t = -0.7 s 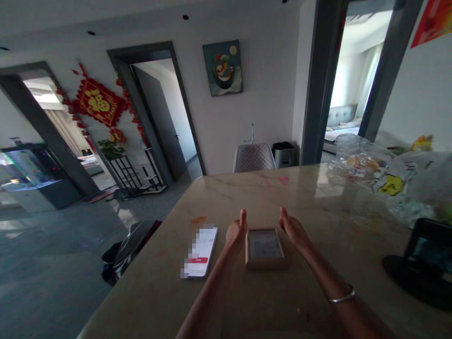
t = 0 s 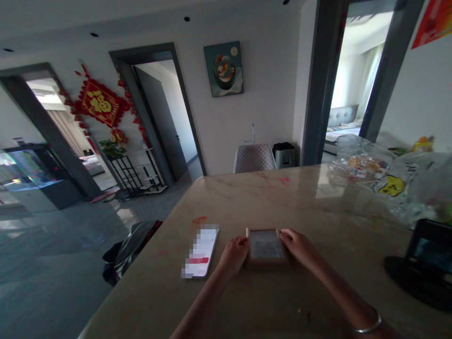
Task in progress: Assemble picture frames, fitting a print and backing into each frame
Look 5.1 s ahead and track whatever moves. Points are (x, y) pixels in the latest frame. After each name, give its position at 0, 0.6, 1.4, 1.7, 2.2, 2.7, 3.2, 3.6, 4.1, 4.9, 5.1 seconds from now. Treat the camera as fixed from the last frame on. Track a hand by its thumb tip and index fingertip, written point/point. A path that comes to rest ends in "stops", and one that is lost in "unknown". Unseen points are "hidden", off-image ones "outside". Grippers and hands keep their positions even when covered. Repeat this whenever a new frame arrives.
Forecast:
light wooden picture frame: (266, 248) (266, 229) (259, 241) (262, 243) (263, 243) (263, 243) (263, 243) (263, 244) (266, 247) stops
brown backing board with stand: hidden hidden (258, 236) (261, 239) (262, 240) (262, 240) (262, 240) (262, 241) (266, 242) (264, 246) (264, 246)
grey picture print: (266, 246) (265, 227) hidden hidden hidden hidden hidden hidden hidden hidden hidden
left hand: (247, 242)/(249, 244) (260, 234)/(267, 236) (249, 240)/(247, 233) (249, 244)/(247, 237) (244, 242)/(248, 242) (247, 242)/(246, 245) (245, 242)/(245, 245) (244, 241)/(245, 246) (241, 235)/(243, 240) (247, 237)/(244, 235) (247, 238)/(244, 233)
right hand: (280, 233)/(277, 234) (283, 223)/(278, 213) (273, 239)/(268, 232) (277, 242)/(273, 236) (281, 239)/(275, 240) (277, 240)/(276, 242) (279, 238)/(279, 241) (280, 238)/(280, 242) (274, 229)/(272, 225) (276, 235)/(278, 239) (277, 234)/(277, 236)

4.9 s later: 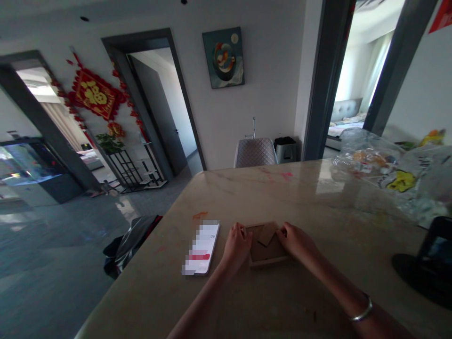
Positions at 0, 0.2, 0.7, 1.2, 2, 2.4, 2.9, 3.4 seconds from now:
brown backing board with stand: (266, 242) (266, 242) (265, 241) (268, 237) (269, 237) (272, 238) (283, 224) (305, 228)
left hand: (249, 233)/(245, 230) (249, 234)/(246, 229) (247, 233)/(249, 228) (246, 229)/(249, 225) (268, 264)/(251, 222) (269, 260)/(252, 224) stops
right hand: (279, 231)/(281, 234) (280, 230)/(280, 232) (281, 230)/(279, 230) (283, 224)/(281, 228) (275, 222)/(274, 215) (275, 221)/(274, 215) (293, 208)/(293, 204) (314, 215)/(314, 205)

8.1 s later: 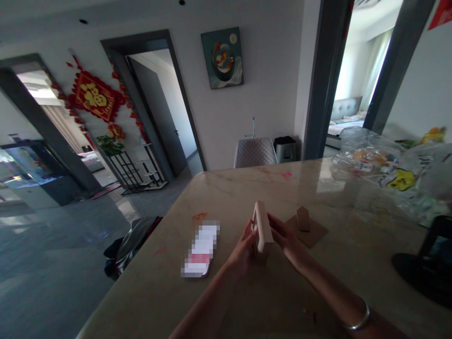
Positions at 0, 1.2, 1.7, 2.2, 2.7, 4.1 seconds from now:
light wooden picture frame: (262, 232) (262, 233) (271, 234) (264, 230) stops
grey picture print: hidden hidden (270, 233) (263, 229) stops
left hand: (256, 227)/(259, 216) (270, 238)/(259, 217) (277, 262)/(266, 229) (258, 232)/(251, 219) (251, 230)/(251, 223) (250, 239)/(247, 216)
right hand: (268, 227)/(263, 213) (268, 224)/(266, 221) (282, 216)/(268, 222) (275, 228)/(269, 218) (273, 225)/(271, 212) (277, 229)/(278, 213)

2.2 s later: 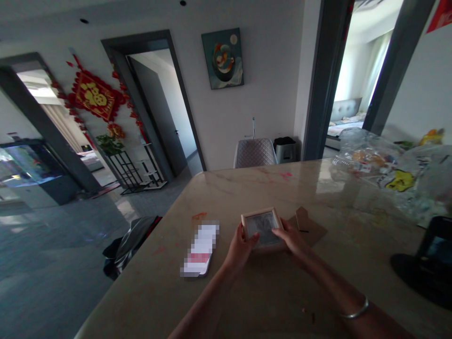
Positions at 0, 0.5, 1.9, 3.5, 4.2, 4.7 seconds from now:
left hand: (257, 232)/(250, 220) (251, 230)/(251, 223) (250, 239)/(247, 217) (249, 231)/(249, 220) (254, 238)/(257, 227) (253, 240)/(256, 227)
right hand: (275, 229)/(269, 219) (273, 225)/(271, 212) (277, 230)/(278, 214) (274, 228)/(269, 226) (266, 234)/(267, 230) (274, 232)/(264, 222)

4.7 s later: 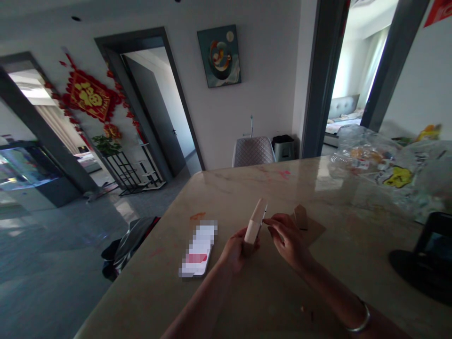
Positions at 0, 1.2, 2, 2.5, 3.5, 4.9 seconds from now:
left hand: (251, 239)/(255, 226) (249, 237)/(253, 226) (248, 236)/(251, 225) (247, 236)/(251, 224) (251, 232)/(250, 222) (246, 230)/(250, 222)
right hand: (272, 230)/(262, 221) (273, 233)/(259, 222) (272, 234)/(261, 225) (274, 234)/(258, 224) (267, 233)/(265, 226) (276, 215)/(271, 211)

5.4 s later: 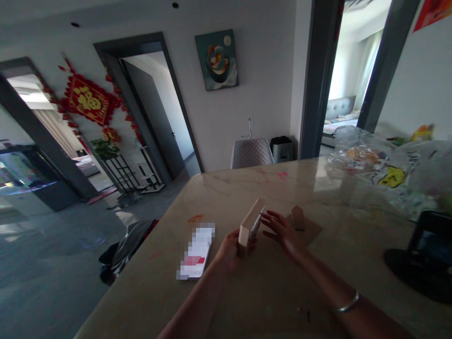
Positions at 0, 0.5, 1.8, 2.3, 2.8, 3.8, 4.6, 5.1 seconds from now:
light wooden picture frame: (251, 227) (252, 233) (256, 234) (254, 231) (241, 223) (253, 235) (254, 234) (252, 237)
grey picture print: (256, 227) (256, 235) (256, 235) (255, 248) (271, 234) (307, 244) (307, 244) (305, 251)
left hand: (249, 236)/(254, 228) (248, 238)/(256, 231) (240, 236)/(245, 222) (240, 232)/(241, 221) (239, 235)/(239, 222) (248, 241)/(257, 238) (240, 236)/(241, 234) (235, 233)/(237, 229)
right hand: (271, 218)/(266, 213) (270, 220)/(267, 210) (275, 220)/(267, 215) (268, 224)/(262, 224) (283, 219)/(278, 214) (266, 231)/(263, 224) (266, 234)/(270, 238) (285, 224)/(285, 225)

